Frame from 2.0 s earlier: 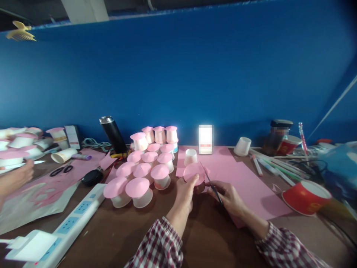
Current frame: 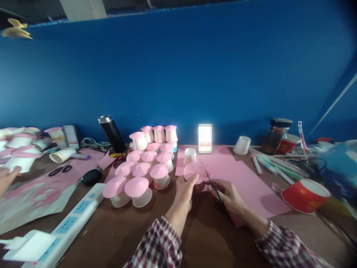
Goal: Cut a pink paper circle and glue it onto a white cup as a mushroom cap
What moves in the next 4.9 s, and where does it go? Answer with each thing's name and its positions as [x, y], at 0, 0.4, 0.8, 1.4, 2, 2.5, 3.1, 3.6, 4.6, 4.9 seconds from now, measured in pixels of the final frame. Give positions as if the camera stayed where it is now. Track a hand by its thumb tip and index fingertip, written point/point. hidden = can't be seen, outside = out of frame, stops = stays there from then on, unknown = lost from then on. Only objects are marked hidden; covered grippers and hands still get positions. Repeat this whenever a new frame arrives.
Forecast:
left hand: [200, 173]/[199, 175] [199, 173]/[197, 175] [198, 172]/[197, 175] [197, 172]/[196, 175] [197, 171]/[195, 173] [199, 173]/[198, 174] [199, 172]/[197, 174] [197, 171]/[194, 173] [194, 171]/[192, 173] [194, 170]/[191, 172]

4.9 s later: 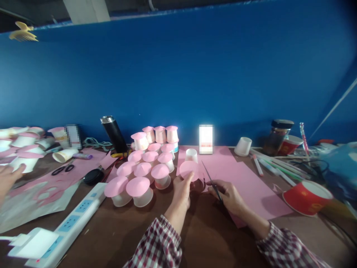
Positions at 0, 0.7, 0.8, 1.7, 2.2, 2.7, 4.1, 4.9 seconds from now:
pink paper circle: [190, 170] [193, 172] [193, 174] [208, 183] [209, 185] [206, 181] [194, 175] [192, 172]
black-handled scissors: [213, 185] [217, 181] [215, 179] [222, 178] [224, 176] [224, 178] [211, 186] [213, 181]
left hand: [194, 171]/[192, 173] [198, 174]/[195, 173] [199, 175]/[196, 173] [210, 183]/[211, 184] [210, 184]/[210, 188] [210, 181]/[208, 180] [198, 174]/[197, 176] [199, 173]/[197, 174]
right hand: [208, 188]/[206, 185] [213, 183]/[216, 174] [213, 183]/[216, 174] [217, 182]/[216, 172] [220, 178]/[217, 169] [219, 176]/[217, 169] [207, 190]/[202, 186] [209, 185]/[206, 178]

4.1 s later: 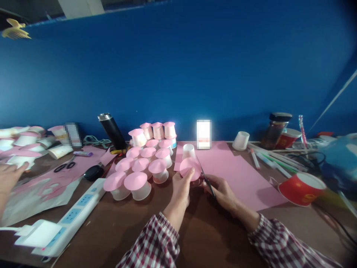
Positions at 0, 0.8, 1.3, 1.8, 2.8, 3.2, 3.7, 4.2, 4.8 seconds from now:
pink paper circle: [190, 169] [188, 167] [232, 159] [216, 194] [190, 189] [195, 197] [197, 198] [197, 198] [185, 192]
black-handled scissors: [206, 179] [208, 174] [195, 175] [207, 172] [221, 237] [220, 242] [220, 239] [221, 240] [235, 217]
left hand: [194, 168]/[194, 170] [194, 167]/[193, 168] [237, 164]/[233, 167] [220, 196]/[221, 196] [188, 191]/[187, 194] [193, 198]/[190, 203] [194, 199]/[191, 205] [194, 198]/[193, 203] [184, 194]/[181, 196]
right hand: [202, 183]/[197, 180] [205, 178]/[202, 172] [200, 187]/[200, 190] [210, 178]/[207, 171] [227, 259]/[214, 237] [220, 261]/[210, 239] [221, 257]/[210, 237] [219, 256]/[211, 236] [241, 227]/[243, 224]

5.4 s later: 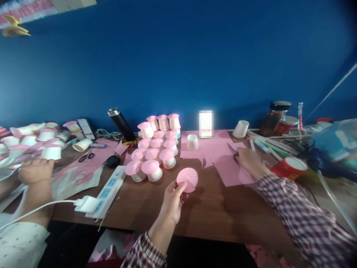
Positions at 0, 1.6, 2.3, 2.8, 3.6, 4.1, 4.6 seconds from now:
pink paper circle: [187, 179] [199, 179] [202, 186] stops
white glue stick: hidden hidden hidden hidden [225, 144] [203, 166] [207, 162]
left hand: [186, 182]/[185, 181] [199, 182]/[197, 180] [195, 179]/[194, 172] [193, 176]/[194, 174] [192, 174]/[193, 171] [193, 161]/[198, 157] [205, 171]/[201, 170]
right hand: [236, 156]/[237, 155] [206, 183]/[201, 175] [215, 178]/[211, 168] unknown

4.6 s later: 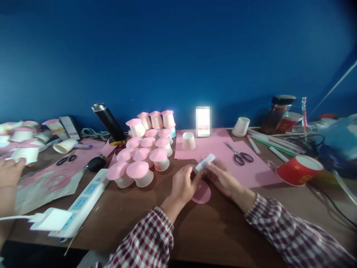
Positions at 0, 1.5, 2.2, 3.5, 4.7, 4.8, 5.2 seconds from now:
white glue stick: [205, 162] [212, 177] [205, 184] [205, 191] [206, 183] [204, 188] [204, 186]
left hand: [203, 173]/[198, 172] [192, 173]/[190, 180] [195, 185]/[189, 181] stops
right hand: [207, 162]/[206, 162] [209, 175]/[210, 179] [199, 191]/[201, 186] [200, 196]/[201, 192] [199, 188]/[202, 187] [198, 193]/[201, 191] [198, 190]/[200, 188]

